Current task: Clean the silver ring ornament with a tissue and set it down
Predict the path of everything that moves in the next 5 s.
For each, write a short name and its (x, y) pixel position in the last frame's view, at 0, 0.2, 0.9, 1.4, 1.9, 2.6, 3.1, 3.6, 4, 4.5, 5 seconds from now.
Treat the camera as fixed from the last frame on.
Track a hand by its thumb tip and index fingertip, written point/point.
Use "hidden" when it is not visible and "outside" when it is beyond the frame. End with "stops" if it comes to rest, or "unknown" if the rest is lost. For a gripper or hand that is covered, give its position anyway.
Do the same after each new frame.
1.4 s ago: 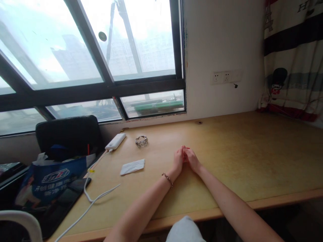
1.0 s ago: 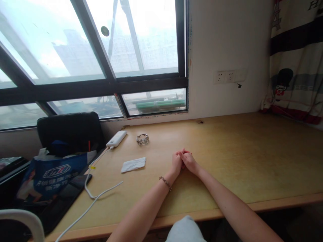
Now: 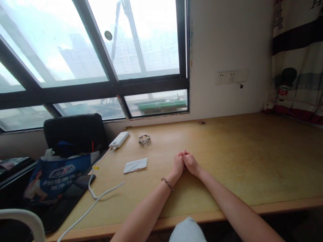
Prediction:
white paper tissue: (136, 165) (136, 165) (136, 165) (136, 165) (142, 159) (186, 152) (185, 147) (180, 151) (181, 148) (182, 147) (182, 149)
left hand: (187, 151)/(190, 158) (186, 150)/(190, 157) (185, 151)/(189, 157) (180, 151)/(181, 155) (170, 151)/(163, 147) (178, 154)/(180, 151) (181, 148)/(183, 150) (180, 147)/(184, 150) (184, 150)/(186, 148) (176, 146)/(179, 147) (179, 148)/(180, 148)
right hand: (182, 154)/(183, 167) (182, 153)/(182, 167) (182, 153)/(181, 166) (181, 153)/(183, 165) (179, 157)/(183, 166) (187, 155)/(185, 156) (190, 149)/(188, 148) (184, 150)/(183, 151) (185, 152)/(184, 151) (190, 148)/(190, 149) (187, 150)/(186, 149)

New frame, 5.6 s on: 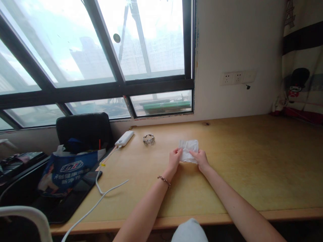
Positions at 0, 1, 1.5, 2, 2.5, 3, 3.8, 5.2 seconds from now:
silver ring ornament: (148, 140) (150, 142) (189, 148) (191, 151) (191, 153) (183, 148) (188, 151) (188, 149)
left hand: (184, 149)/(185, 150) (156, 146)/(153, 144) (190, 157)/(192, 154) (188, 152)/(184, 146) (189, 153)/(189, 157) (186, 150)/(184, 152) (192, 157)/(189, 157) (183, 148)/(190, 151)
right hand: (190, 151)/(190, 151) (191, 149)/(189, 152) (194, 145)/(190, 146) (194, 146)/(192, 146) (192, 147)/(193, 151) (196, 144)/(192, 144) (191, 151)/(192, 153) unknown

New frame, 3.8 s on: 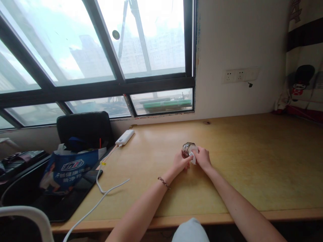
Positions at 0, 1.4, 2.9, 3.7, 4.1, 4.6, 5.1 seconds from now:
left hand: (193, 156)/(190, 156) (184, 147)/(191, 150) (188, 151)/(193, 152) (185, 149)/(193, 152) (190, 152)/(193, 151) (180, 146)/(188, 157) (186, 150)/(190, 149)

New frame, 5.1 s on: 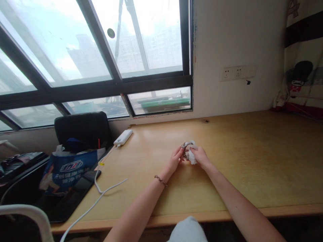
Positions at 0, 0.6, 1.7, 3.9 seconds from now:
left hand: (183, 149)/(188, 148) (189, 155)/(185, 151) (189, 154)/(185, 146) (189, 151)/(193, 150)

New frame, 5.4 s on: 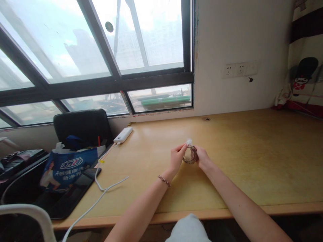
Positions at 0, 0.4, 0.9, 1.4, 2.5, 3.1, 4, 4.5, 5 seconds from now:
white paper tissue: (189, 143) (186, 148) (189, 144) (191, 148) (190, 144) (187, 149) (185, 144) (184, 147) (179, 146)
silver ring ornament: (190, 155) (193, 147) (196, 144) (194, 145) (194, 145) (187, 143) (190, 144) (190, 146) (189, 147)
left hand: (187, 146)/(189, 144) (185, 146)/(186, 144) (187, 150)/(190, 146) (195, 158)/(202, 156) (189, 150)/(192, 143) (182, 144)/(186, 143) (184, 147)/(186, 144) (196, 158)/(200, 153) (198, 158)/(195, 156)
right hand: (193, 146)/(193, 149) (198, 143)/(198, 143) (201, 143)/(200, 143) (199, 142)/(198, 145) (199, 139)/(197, 145) (190, 142)/(192, 136) (196, 139)/(195, 139) (194, 142)/(193, 142) (193, 142)/(192, 143)

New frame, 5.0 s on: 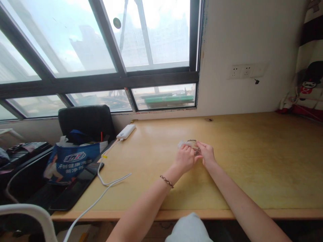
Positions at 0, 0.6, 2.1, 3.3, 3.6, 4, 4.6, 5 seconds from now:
white paper tissue: (182, 145) (182, 145) (187, 148) (192, 159) (190, 158) (188, 153) stops
silver ring ornament: (193, 147) (191, 147) (192, 144) (194, 145) (192, 145) (188, 142) (201, 136) (230, 129)
left hand: (202, 158)/(198, 155) (195, 151)/(194, 158) (182, 141)/(190, 142) (187, 143)/(195, 146) (188, 144)/(192, 145) (184, 143)/(186, 143) (190, 148)/(189, 145) (188, 147)/(189, 146)
right hand: (196, 142)/(195, 143) (194, 144)/(195, 146) (198, 140)/(198, 142) (200, 139)/(198, 141) (198, 138)/(194, 143) (191, 146)/(190, 141) (201, 142)/(199, 141) (231, 133)/(231, 132)

